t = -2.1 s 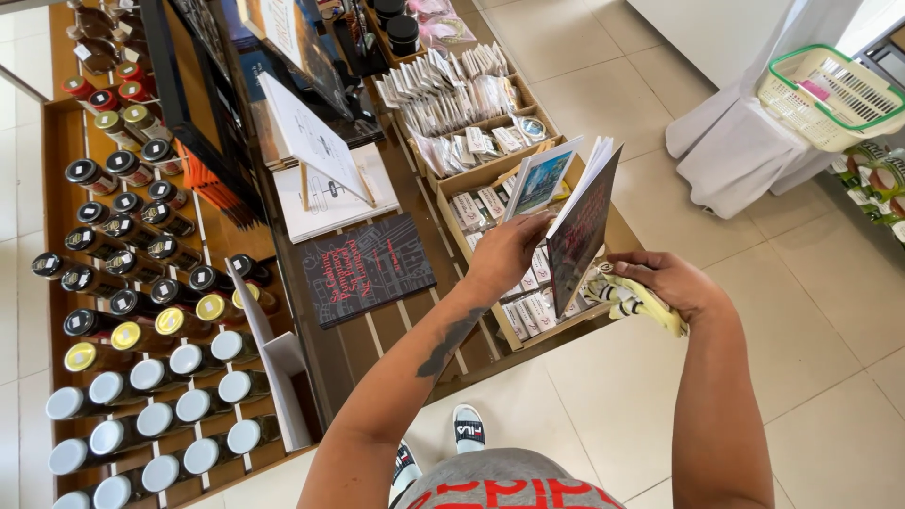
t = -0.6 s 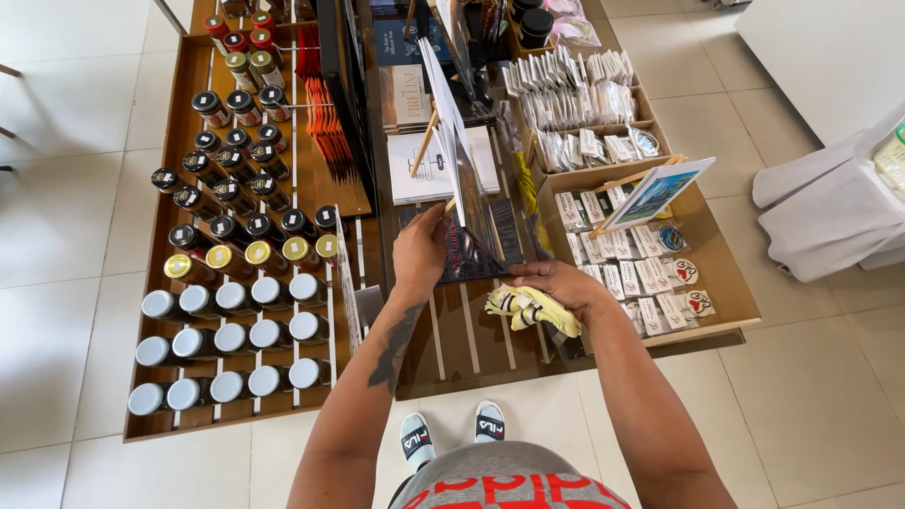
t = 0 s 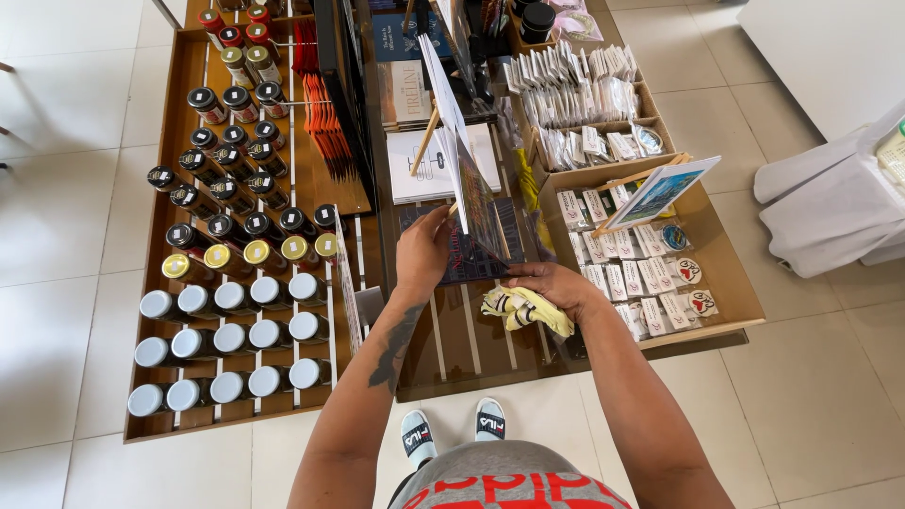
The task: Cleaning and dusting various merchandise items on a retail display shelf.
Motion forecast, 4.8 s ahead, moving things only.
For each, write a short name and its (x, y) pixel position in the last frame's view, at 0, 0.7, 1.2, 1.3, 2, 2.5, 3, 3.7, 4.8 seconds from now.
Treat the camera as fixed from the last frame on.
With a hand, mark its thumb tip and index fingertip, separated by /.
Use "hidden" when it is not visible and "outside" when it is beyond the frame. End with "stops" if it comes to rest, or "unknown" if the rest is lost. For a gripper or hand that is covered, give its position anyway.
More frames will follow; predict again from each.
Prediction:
yellow cleaning cloth: (526, 308) (531, 315) (462, 319) (435, 340) (448, 366) (610, 326) (683, 279) (666, 271) (685, 291)
small blue picture print on wooden easel: (656, 195) (656, 195) (656, 195) (656, 195) (656, 195) (656, 195) (651, 208) (644, 215) (673, 229)
left hand: (448, 221)/(448, 207) (435, 245)/(429, 222) (424, 281)/(416, 270) (428, 291)/(425, 281) (435, 361)/(445, 348) (559, 288)/(562, 271) (624, 239)/(612, 208) (630, 240)/(625, 213) (642, 265)/(648, 240)
right hand: (512, 281)/(504, 274) (516, 291)/(508, 279) (475, 358)/(466, 324) (457, 370)/(435, 337) (458, 394)/(444, 367) (621, 322)/(604, 306) (691, 256)/(700, 228) (670, 250)/(668, 219) (690, 271)/(688, 233)

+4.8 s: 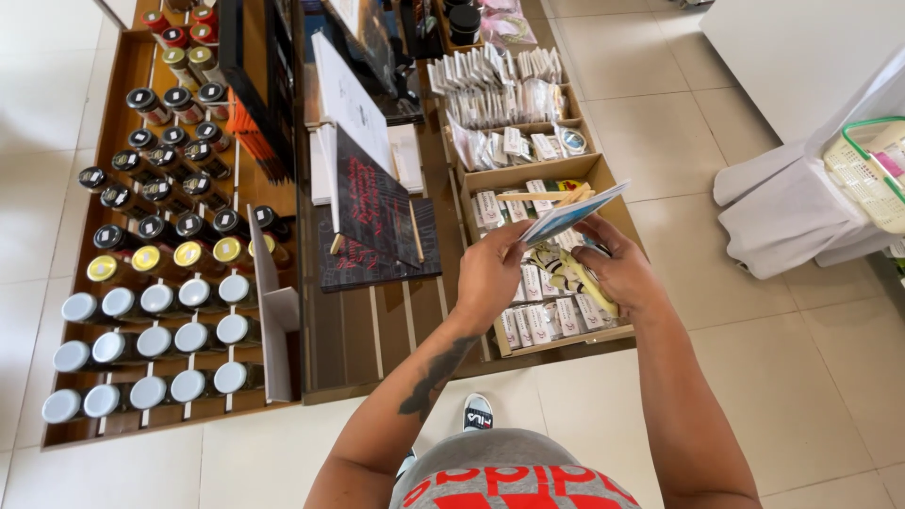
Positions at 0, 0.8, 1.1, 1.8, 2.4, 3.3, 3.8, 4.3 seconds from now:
yellow cleaning cloth: (573, 273) (486, 343) (441, 367) (407, 354) (411, 380) (402, 393) (401, 392) (405, 310)
small blue picture print on wooden easel: (571, 215) (464, 303) (409, 329) (364, 321) (373, 314) stops
left hand: (522, 245)/(528, 221) (419, 350)/(421, 325) (371, 380)/(374, 353) (356, 371)/(347, 348) (364, 377)/(357, 353) (343, 335)/(341, 321) (339, 336)/(336, 320) (346, 372)/(342, 363)
right hand: (575, 253)/(579, 218) (489, 327)/(489, 289) (438, 349)/(436, 316) (393, 333)/(387, 297) (391, 371)/(409, 352) (372, 365)/(408, 369) (371, 371)/(408, 365) (407, 317)/(415, 300)

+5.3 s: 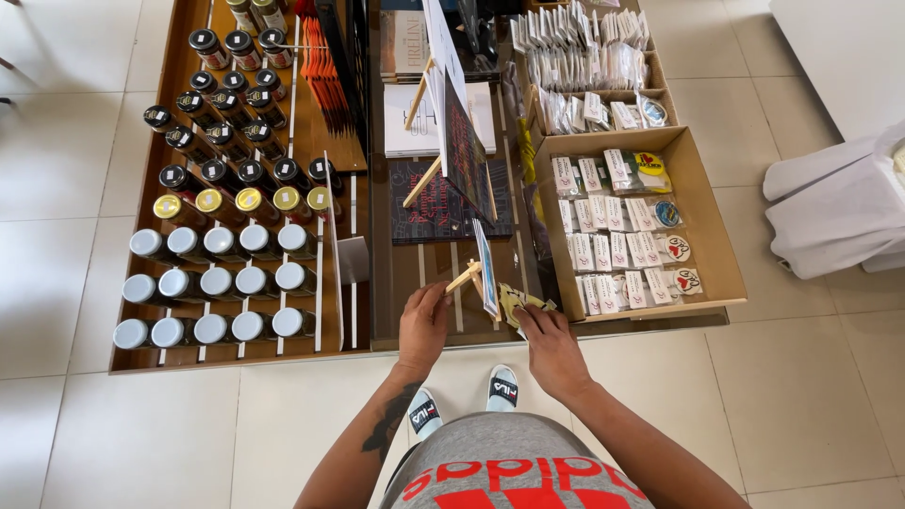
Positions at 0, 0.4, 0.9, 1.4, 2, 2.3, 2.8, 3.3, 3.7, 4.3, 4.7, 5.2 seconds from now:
yellow cleaning cloth: (520, 303) (511, 329) (407, 330) (390, 313) (439, 370) (543, 313) (510, 270) (508, 267) (505, 267) (513, 262) (499, 258) (520, 327)
black book with red title: (447, 202) (447, 202) (447, 202) (447, 202) (447, 202) (447, 202) (436, 209) (440, 206) (439, 209) (441, 206) (450, 245) (450, 245)
left hand: (447, 298)/(446, 284) (443, 300)/(442, 283) (384, 306)/(382, 290) (380, 335)/(388, 315) (418, 344)/(419, 333) (384, 300)/(377, 289) (388, 251)/(371, 224) (397, 247)/(386, 224) (403, 247)/(386, 227) (398, 245)/(383, 223) (395, 284)/(380, 263) (431, 359)/(431, 352)
right hand: (538, 341)/(519, 310) (534, 368)/(512, 339) (425, 366)/(404, 339) (404, 355)/(387, 339) (461, 389)/(440, 374) (563, 319)/(545, 295) (520, 254)/(517, 235) (519, 250)/(510, 234) (521, 251)/(506, 222) (525, 243)/(514, 224) (519, 280)/(507, 257) (528, 365)/(527, 332)

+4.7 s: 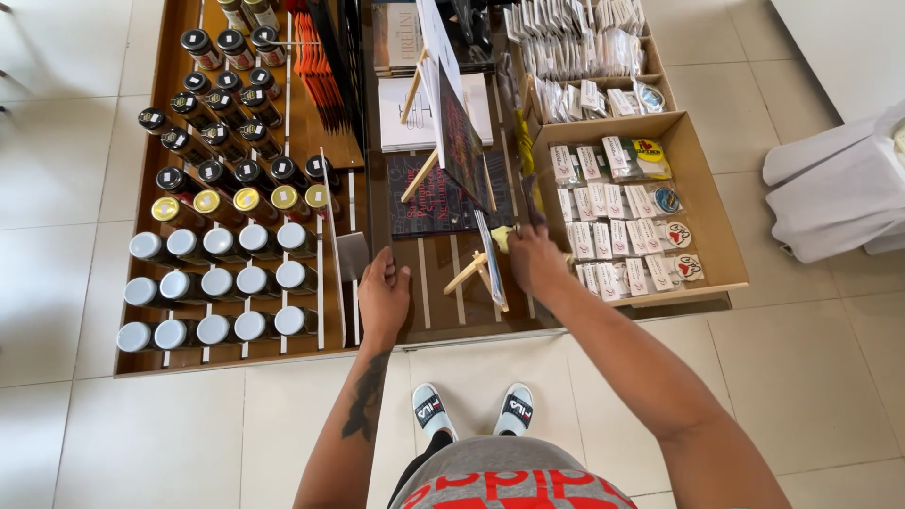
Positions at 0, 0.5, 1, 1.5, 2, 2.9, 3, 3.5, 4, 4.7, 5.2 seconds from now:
yellow cleaning cloth: (506, 239) (532, 305) (616, 358) (724, 325) (614, 314) (667, 320) (712, 311) (744, 303) (722, 261) (735, 259) (726, 315)
left hand: (405, 269)/(388, 250) (446, 341)/(446, 334) (590, 372)/(594, 351) (625, 355)/(620, 341) (609, 342)/(595, 306) (614, 334)/(590, 306) (608, 334)/(581, 308) (716, 327)/(710, 317) (724, 329)/(718, 323) (689, 322)/(657, 321) (689, 331)/(647, 347)
right hand: (528, 259)/(515, 237) (542, 342)/(538, 309) (630, 370)/(607, 339) (737, 343)/(722, 312) (622, 330)/(616, 296) (707, 341)/(678, 329) (746, 336)/(714, 318) (783, 321)/(751, 308) (759, 280)/(730, 269) (765, 269)/(743, 259) (733, 318)/(695, 317)

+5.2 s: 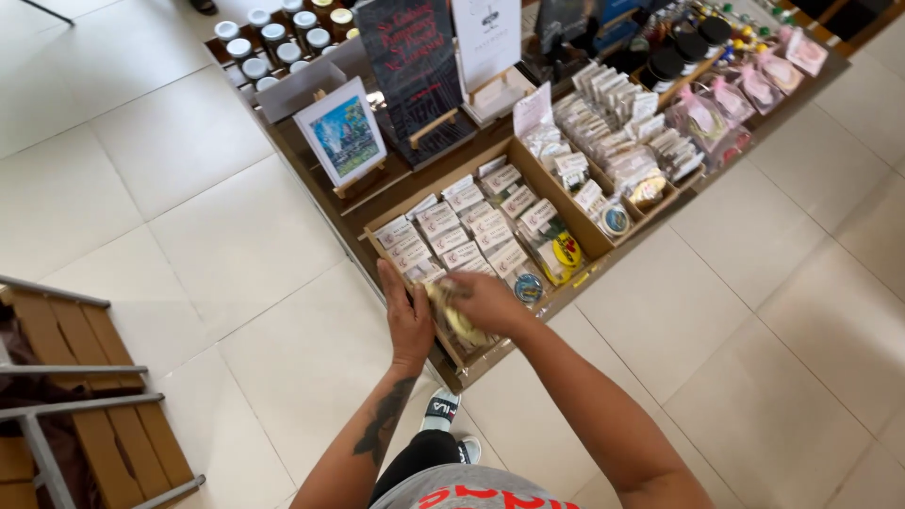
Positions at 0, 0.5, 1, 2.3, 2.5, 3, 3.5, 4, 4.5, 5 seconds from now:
yellow cleaning cloth: (452, 308) (399, 264) (469, 169) (480, 142) (440, 183) (393, 262) (441, 302) (420, 232) (420, 219) (447, 208)
left hand: (417, 286)/(383, 261) (414, 290)/(386, 265) (413, 283)/(378, 261) (380, 257)/(346, 218) (381, 250)/(344, 222) (377, 252)/(361, 237) (380, 257)/(363, 242) (385, 256)/(358, 239) (458, 263)/(412, 230) (469, 270)/(418, 238)
right hand: (448, 309)/(436, 288) (397, 265)/(387, 245) (483, 166)/(474, 157) (494, 152)/(484, 130) (460, 192)/(445, 175) (407, 270)/(386, 253) (435, 302)/(415, 285) (422, 236)/(404, 219) (451, 233)/(425, 216) (474, 227)/(453, 209)

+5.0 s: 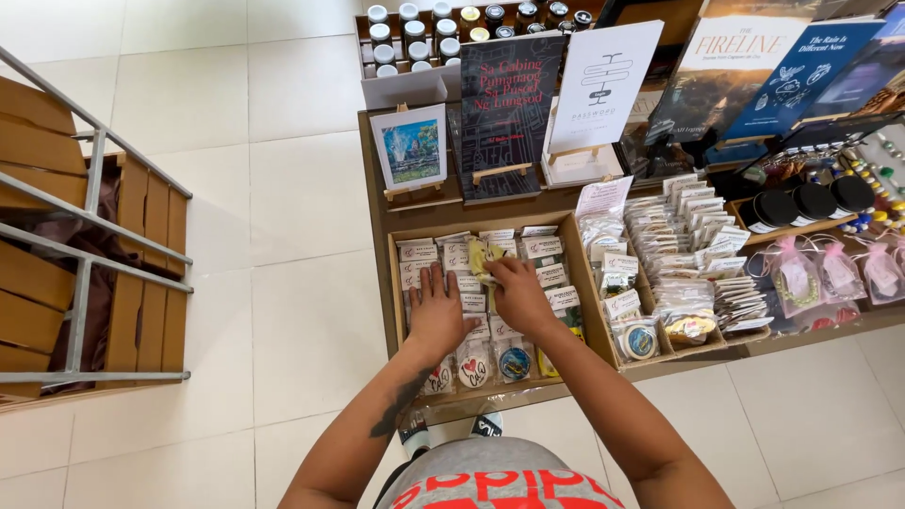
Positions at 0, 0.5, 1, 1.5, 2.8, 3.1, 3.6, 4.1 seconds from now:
yellow cleaning cloth: (484, 259) (503, 245) (526, 251) (477, 265) (508, 236) (516, 231) (435, 245) (487, 226)
left hand: (478, 324)/(447, 272) (492, 327)/(468, 272) (490, 323)/(468, 271) (465, 279)/(456, 255) (390, 287)/(369, 250) (390, 289)/(369, 250) (410, 278)/(401, 233) (412, 272)/(392, 238)
right hand: (501, 288)/(488, 262) (522, 281)/(510, 256) (535, 285)/(524, 262) (491, 273)/(480, 247) (516, 259)/(505, 234) (525, 251)/(522, 227) (456, 273)/(440, 252) (511, 233)/(494, 218)

